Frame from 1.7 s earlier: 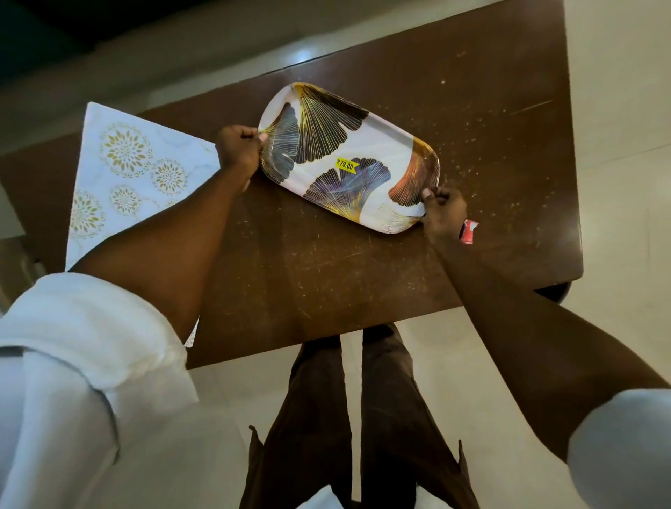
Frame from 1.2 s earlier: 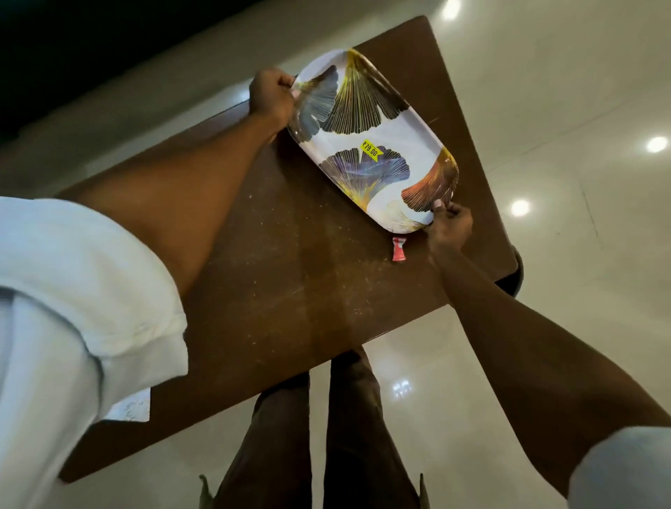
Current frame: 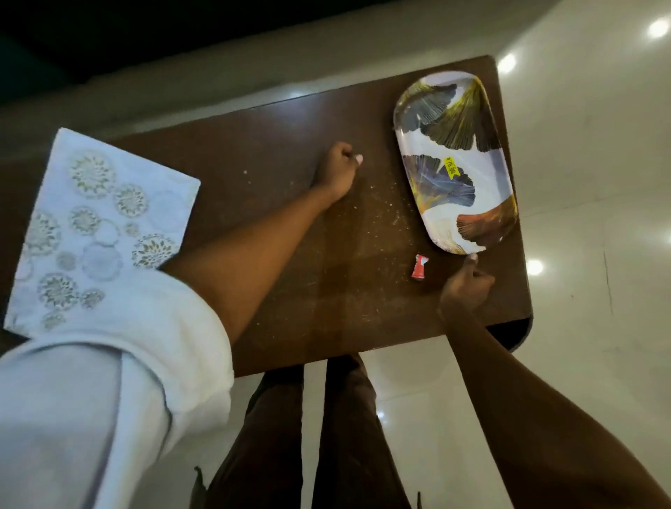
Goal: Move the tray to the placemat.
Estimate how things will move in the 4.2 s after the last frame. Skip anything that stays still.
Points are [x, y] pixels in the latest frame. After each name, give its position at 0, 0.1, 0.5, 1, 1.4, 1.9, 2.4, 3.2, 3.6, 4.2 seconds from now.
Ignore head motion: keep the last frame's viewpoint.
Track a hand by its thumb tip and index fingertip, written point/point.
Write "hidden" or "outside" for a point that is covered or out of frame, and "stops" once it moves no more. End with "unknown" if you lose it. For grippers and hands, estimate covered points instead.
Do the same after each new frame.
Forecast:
white and gold placemat: [100, 236] [100, 236] [100, 236] [98, 251] [103, 250] [122, 227] [211, 201] [245, 229] [245, 230] [246, 239]
left hand: [358, 157]/[350, 150] [335, 190]/[330, 184] [181, 254]/[172, 248] [113, 324]/[62, 335] [128, 311]/[74, 319] [134, 293]/[78, 281] [188, 268]/[140, 229] [216, 290]/[174, 248] [215, 293]/[173, 253] [216, 302]/[174, 261]
right hand: [473, 257]/[470, 270] [445, 253]/[446, 267] [282, 200]/[300, 203] [140, 251]/[125, 194] [133, 267]/[101, 211] [152, 254]/[141, 189] [226, 247]/[250, 184] [256, 275]/[288, 218] [257, 277]/[288, 219] [258, 289]/[289, 230]

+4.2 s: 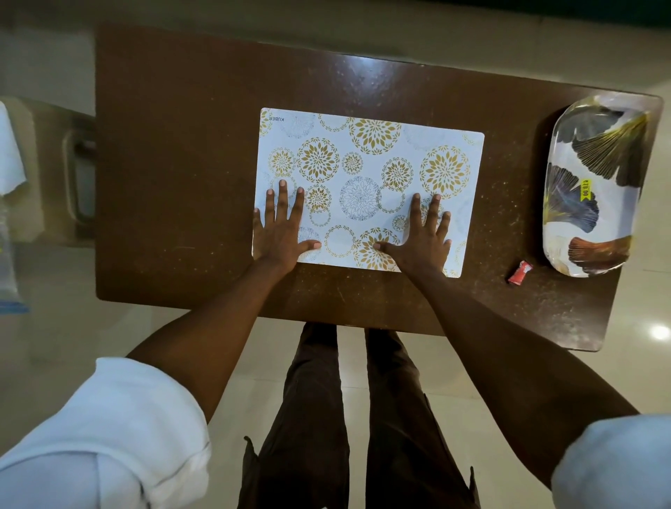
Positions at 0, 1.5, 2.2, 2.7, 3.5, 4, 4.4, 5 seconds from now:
leaf-patterned tray: [596, 187] [596, 187] [600, 189] [588, 192] [424, 144] [367, 196] stops
left hand: [321, 242]/[297, 189] [502, 147]/[489, 69] [626, 130]/[608, 97] [601, 106]/[595, 98] [332, 107]/[328, 108] [284, 173]/[280, 177] stops
right hand: [371, 243]/[419, 197] [528, 211]/[599, 195] [584, 266]/[585, 284] [582, 268]/[582, 280] [500, 171]/[511, 172] [444, 208]/[454, 205] stops

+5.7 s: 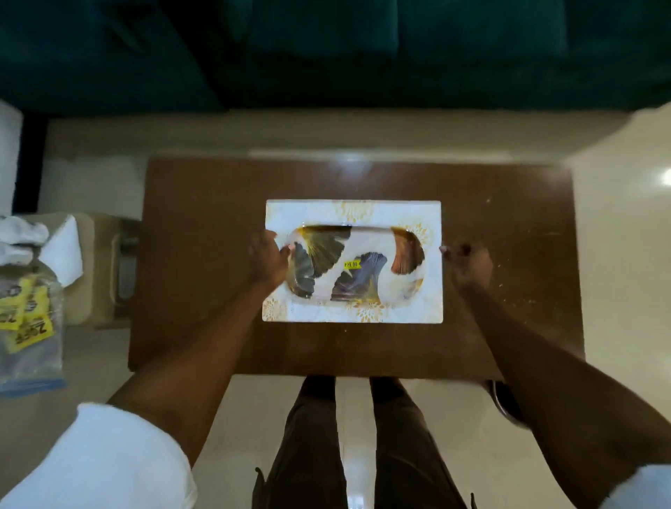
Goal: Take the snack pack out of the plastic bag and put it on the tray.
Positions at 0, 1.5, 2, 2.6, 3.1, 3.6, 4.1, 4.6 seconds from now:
clear zip bag with blue seal: [28, 331] [28, 331] [28, 331] [28, 331] [28, 331] [16, 330] outside outside
yellow Zoff snack pack: [13, 304] [13, 304] [13, 304] [13, 304] [13, 304] [13, 304] outside outside

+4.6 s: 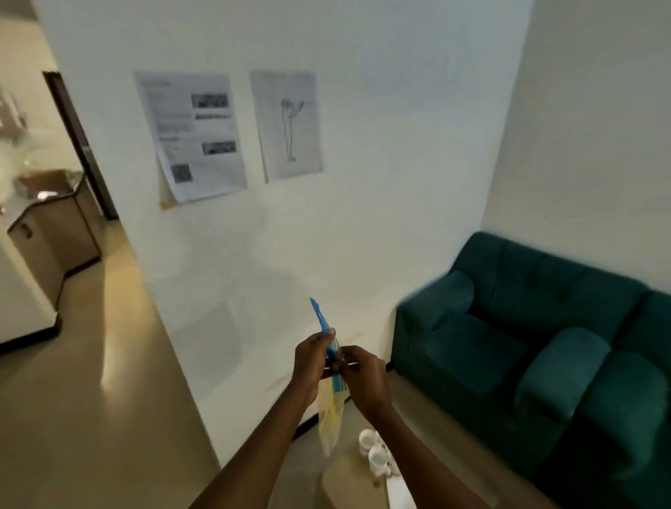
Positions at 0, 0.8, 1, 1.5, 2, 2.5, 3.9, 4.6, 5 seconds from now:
clear zip bag with blue seal: [330, 383] [534, 408] outside outside outside outside outside outside outside
yellow Zoff snack pack: [330, 420] [517, 436] outside outside outside outside outside outside outside
left hand: [336, 331]/[338, 338] [614, 376]/[615, 396] outside outside unknown
right hand: [341, 361]/[337, 352] [625, 395]/[620, 378] outside unknown

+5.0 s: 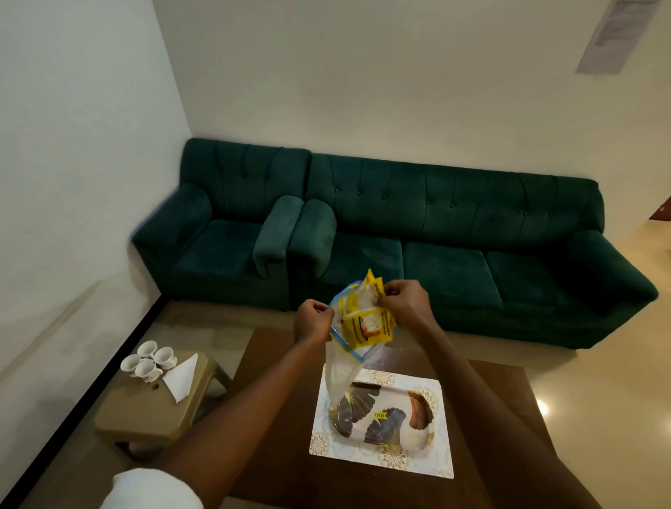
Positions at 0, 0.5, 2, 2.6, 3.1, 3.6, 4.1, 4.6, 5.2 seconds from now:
clear zip bag with blue seal: [346, 346] [281, 355] [259, 405] stops
yellow Zoff snack pack: [367, 323] [361, 335] [366, 386] [356, 394] [356, 391] [357, 395] [357, 389] [355, 404] [349, 422]
yellow Zoff snack pack: [362, 298] [367, 314] [350, 385] [333, 400] [345, 395] [342, 396] [344, 390] [352, 387] [352, 387]
left hand: [326, 311]/[324, 312] [252, 369]/[247, 363] [352, 390]/[351, 394] [344, 391]/[332, 395] [342, 386]/[340, 383] [335, 390]/[333, 392] [336, 388]/[334, 388] [341, 405]/[336, 408] [335, 416]/[327, 411]
right hand: [376, 301]/[377, 298] [375, 318]/[376, 312] [347, 402]/[348, 395] [368, 386]/[372, 396] [363, 388]/[372, 392] [361, 390]/[368, 398] [363, 387]/[370, 391] [361, 407]/[368, 410] [363, 420]/[370, 425]

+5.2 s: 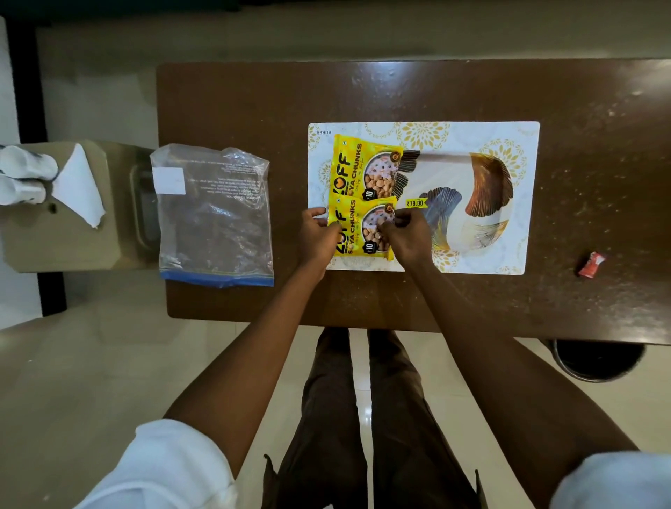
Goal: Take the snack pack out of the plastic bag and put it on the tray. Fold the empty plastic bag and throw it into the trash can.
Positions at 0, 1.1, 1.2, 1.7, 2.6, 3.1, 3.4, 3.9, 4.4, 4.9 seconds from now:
clear zip bag with blue seal: [213, 215] [213, 215] [213, 215] [213, 215] [213, 215] [213, 215] [213, 215] [216, 213] [202, 216] [140, 87]
left hand: [338, 219]/[324, 210] [335, 202]/[330, 206] [333, 200]/[328, 202] [334, 196]/[328, 198] [322, 205]/[318, 205] [296, 244]/[297, 245] [252, 253]/[254, 254] [178, 250]/[156, 252] [162, 259]/[157, 265] outside
right hand: [387, 219]/[399, 220] [387, 210]/[386, 217] [389, 208]/[390, 214] [399, 209]/[399, 209] [407, 205]/[410, 201] [366, 218]/[370, 222] [291, 230]/[299, 238] [248, 247]/[266, 259] [242, 231]/[253, 227] [247, 28]/[226, 15]

